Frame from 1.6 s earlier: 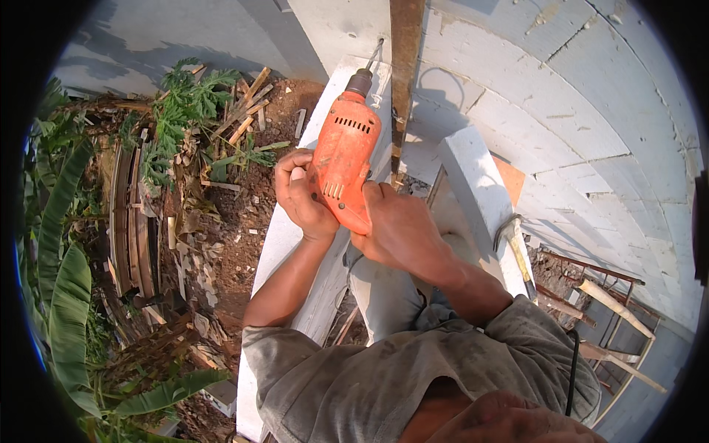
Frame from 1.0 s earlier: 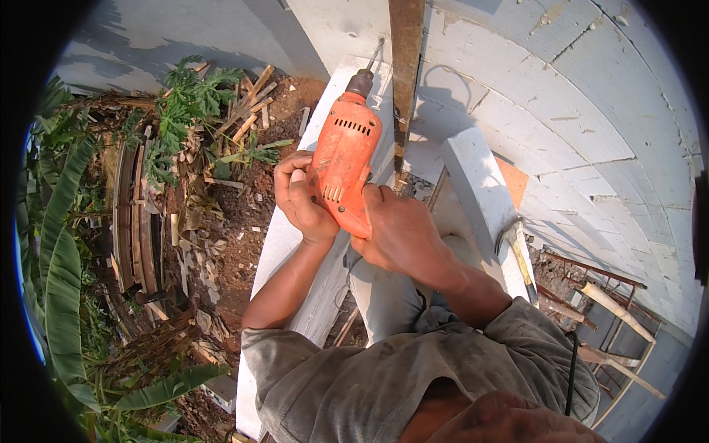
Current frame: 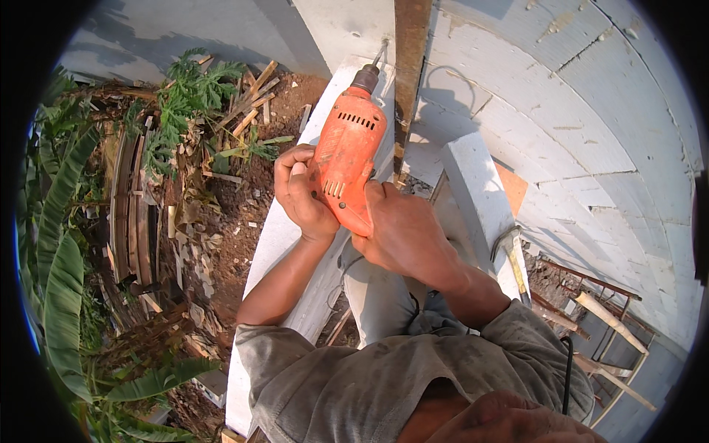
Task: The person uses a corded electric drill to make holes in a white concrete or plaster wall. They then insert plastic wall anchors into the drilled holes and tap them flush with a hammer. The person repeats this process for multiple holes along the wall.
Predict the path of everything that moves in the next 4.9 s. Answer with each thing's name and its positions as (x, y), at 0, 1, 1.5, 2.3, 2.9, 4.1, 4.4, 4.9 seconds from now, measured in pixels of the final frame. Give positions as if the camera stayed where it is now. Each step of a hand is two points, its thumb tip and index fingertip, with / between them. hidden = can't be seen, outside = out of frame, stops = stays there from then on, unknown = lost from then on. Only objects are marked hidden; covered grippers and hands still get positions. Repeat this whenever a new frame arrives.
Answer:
right hand: (362, 235)/(376, 200) (363, 234)/(377, 197) (364, 235)/(378, 198) (364, 230)/(379, 197) (365, 234)/(378, 197) (366, 219)/(379, 196) (371, 219)/(384, 192) (370, 225)/(386, 194)

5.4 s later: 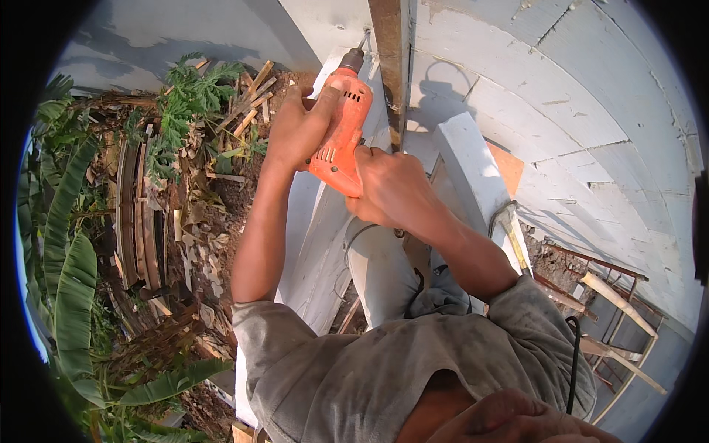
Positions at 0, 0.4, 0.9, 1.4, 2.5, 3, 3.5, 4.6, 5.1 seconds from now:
orange corded electric drill: (341, 124) (329, 126) (331, 126) (328, 130) (337, 125) (339, 115) (338, 118) (329, 129) (330, 127)
left hand: (330, 88)/(321, 101) (366, 76)/(344, 83) (234, 138)/(283, 122) (249, 141)/(281, 135) (291, 118)/(308, 129) (318, 107)/(317, 119) (325, 103)/(309, 114) (354, 101)/(328, 123) (358, 99)/(332, 118)
right hand: (355, 198)/(366, 171) (351, 196)/(357, 169) (354, 196)/(364, 168) (348, 204)/(361, 175) (353, 196)/(367, 164) (362, 183)/(369, 162) (358, 190)/(364, 164) (355, 190)/(356, 163) (359, 187)/(360, 155)

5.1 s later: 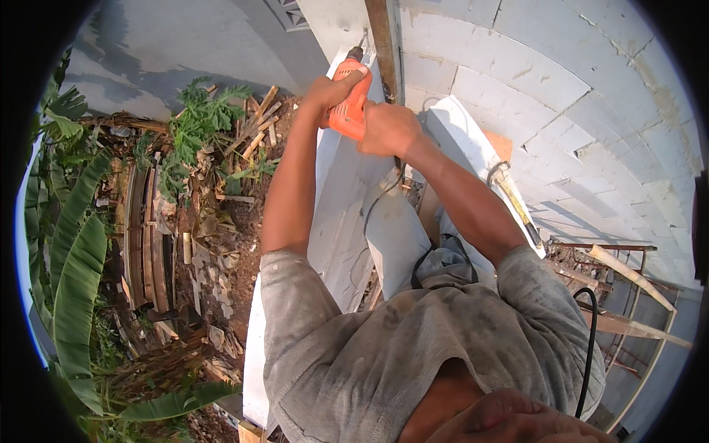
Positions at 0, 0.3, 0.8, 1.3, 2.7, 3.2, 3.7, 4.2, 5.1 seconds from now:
left hand: (369, 74)/(349, 96) (369, 66)/(352, 87) (372, 54)/(351, 71) (353, 42)/(337, 68) (364, 84)/(334, 101) (358, 73)/(333, 96) (357, 77)/(334, 101) (352, 78)/(332, 106) (346, 85)/(334, 110)

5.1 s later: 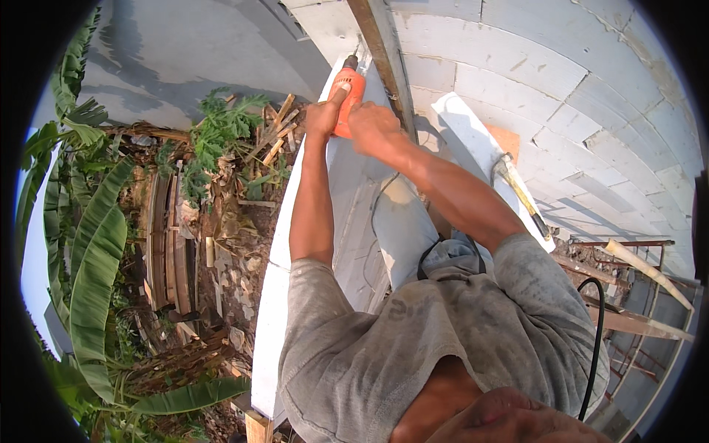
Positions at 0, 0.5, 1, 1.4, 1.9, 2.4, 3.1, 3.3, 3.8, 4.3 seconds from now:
orange corded electric drill: (347, 97) (350, 97) (346, 105) (325, 135) (347, 197) (361, 392) hidden hidden hidden hidden
short straight metal rod: hidden hidden hidden hidden hidden hidden (470, 198) (478, 196) (477, 194) (437, 193)
left hand: (346, 88)/(339, 111) (345, 90)/(342, 112) (343, 100)/(341, 118) (335, 134)/(323, 146) (375, 223)/(341, 216) (348, 402)/(350, 393) (402, 326)/(410, 329) (403, 324)/(411, 329) (362, 334)/(368, 340) (432, 184)/(432, 185)
right hand: (366, 135)/(362, 118) (367, 138)/(363, 124) (366, 149)/(361, 127) (355, 184)/(351, 155) (382, 242)/(369, 213) (387, 229)/(370, 198) (481, 199)/(481, 195) (483, 209)/(486, 208) (474, 201)/(477, 200) (451, 211)/(453, 204)

